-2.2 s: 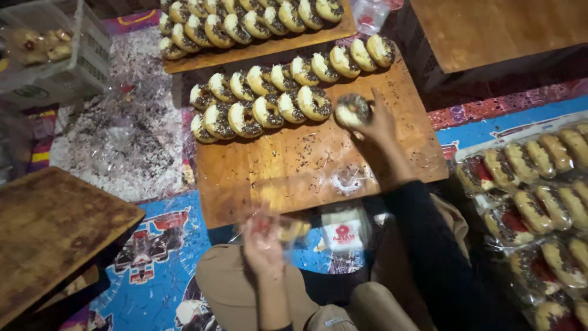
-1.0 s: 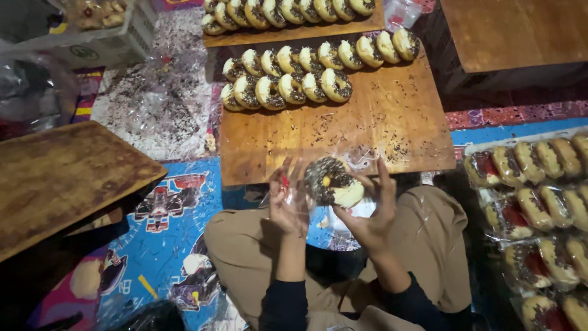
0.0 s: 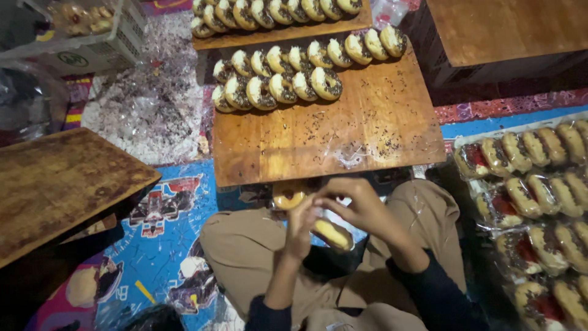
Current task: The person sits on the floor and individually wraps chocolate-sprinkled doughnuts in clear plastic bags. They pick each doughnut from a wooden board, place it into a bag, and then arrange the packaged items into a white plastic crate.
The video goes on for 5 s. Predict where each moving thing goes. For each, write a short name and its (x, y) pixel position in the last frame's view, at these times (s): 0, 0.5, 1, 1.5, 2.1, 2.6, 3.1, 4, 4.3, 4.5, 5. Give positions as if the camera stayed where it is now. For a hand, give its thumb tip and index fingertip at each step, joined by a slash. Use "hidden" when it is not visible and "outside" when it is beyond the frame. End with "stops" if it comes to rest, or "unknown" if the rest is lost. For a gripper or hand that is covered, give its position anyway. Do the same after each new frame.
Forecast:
chocolate-sprinkled doughnut: (332, 234) (335, 233) (293, 209) (284, 246) (244, 251) (290, 201) (262, 208) (226, 250) (219, 250) (216, 250) (223, 249)
clear plastic bag with red logo: (331, 230) (334, 230) (294, 212) (284, 247) (244, 254) (290, 202) (262, 208) (226, 250) (219, 250) (216, 250) (223, 249)
stack of wrapped doughnuts: (289, 196) (289, 196) (289, 196) (289, 196) (289, 196) (292, 207) (266, 230) (235, 271) (229, 270) (226, 269) (233, 269)
left hand: (315, 204)/(321, 192) (322, 218)/(319, 220) (283, 224)/(271, 202) (259, 222)/(267, 227) (228, 262)/(227, 263) (280, 189)/(281, 194) (270, 252)/(242, 213) (248, 290)/(203, 248) (237, 288)/(199, 250) (234, 286)/(200, 251) (204, 260)/(223, 251)
right hand: (323, 206)/(321, 196) (333, 211)/(331, 202) (298, 234)/(304, 191) (291, 212)/(281, 216) (267, 251)/(272, 253) (296, 197)/(315, 195) (271, 251)/(281, 204) (242, 297)/(228, 237) (264, 272)/(249, 242) (277, 273)/(266, 260) (299, 269)/(295, 261)

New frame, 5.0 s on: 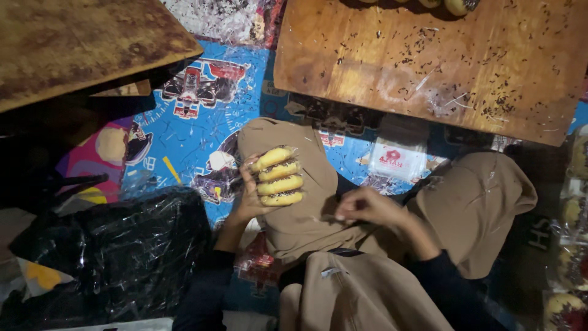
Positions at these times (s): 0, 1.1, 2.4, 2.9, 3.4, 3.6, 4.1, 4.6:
chocolate-sprinkled doughnut: (274, 159) (289, 173) hidden hidden hidden hidden hidden hidden
clear plastic bag with red logo: (274, 159) (289, 173) hidden hidden hidden hidden hidden hidden
stack of wrapped doughnuts: (279, 182) (296, 198) outside hidden hidden hidden hidden hidden
clear plastic bag with red logo: hidden hidden hidden (424, 166) (406, 164) (410, 166) (453, 165) (333, 112)
left hand: (253, 164)/(273, 161) (300, 210)/(263, 162) (398, 176)/(404, 163) (376, 198)/(379, 182) (361, 206)/(363, 189) (392, 223)/(397, 207) (469, 198)/(478, 189) (321, 100)/(329, 94)
right hand: (347, 205)/(344, 196) (300, 226)/(308, 162) outside (416, 166)/(422, 162) (409, 144)/(409, 137) (406, 149)/(410, 144) (455, 194)/(457, 174) (450, 47)/(451, 52)

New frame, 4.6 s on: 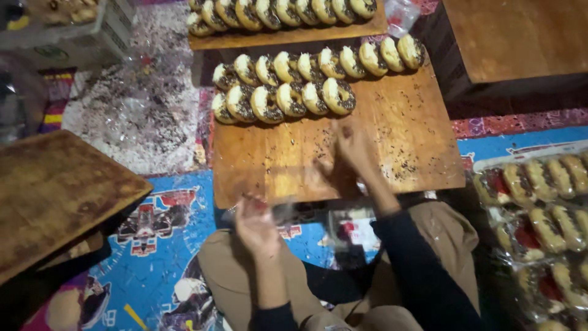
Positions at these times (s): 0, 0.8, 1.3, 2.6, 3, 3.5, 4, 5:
chocolate-sprinkled doughnut: (338, 96) (380, 125) (334, 235) (354, 300) (285, 267) (290, 268) (255, 242) (297, 220)
clear plastic bag with red logo: (260, 210) (271, 214) (294, 222) (357, 306) (286, 272) (291, 275) (256, 245) (297, 220)
left hand: (246, 204)/(251, 196) (245, 217)/(255, 203) (275, 229)/(281, 212) (335, 272)/(333, 271) (268, 267)/(277, 247) (264, 254)/(269, 245) (237, 258)/(235, 259) (323, 231)/(299, 226)
right hand: (328, 138)/(333, 139) (367, 145)/(408, 109) (332, 260)/(376, 207) (342, 284)/(337, 274) (367, 233)/(366, 211) (298, 259)/(290, 246) (281, 236)/(280, 241) (349, 232)/(352, 224)

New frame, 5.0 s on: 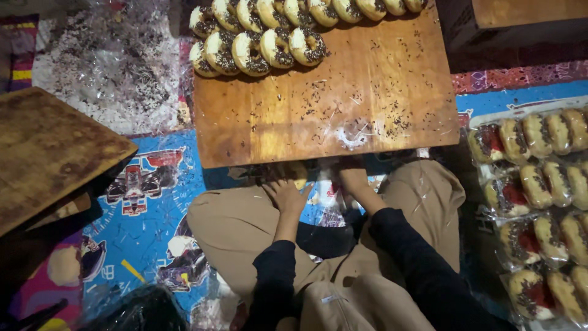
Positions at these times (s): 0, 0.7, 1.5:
clear plastic bag with red logo: (338, 184) (338, 181) (224, 156)
left hand: (312, 185)/(289, 180) (322, 186)/(311, 174) (199, 154)/(209, 147)
right hand: (338, 185)/(342, 178) (340, 176)/(337, 172) (291, 85)/(286, 101)

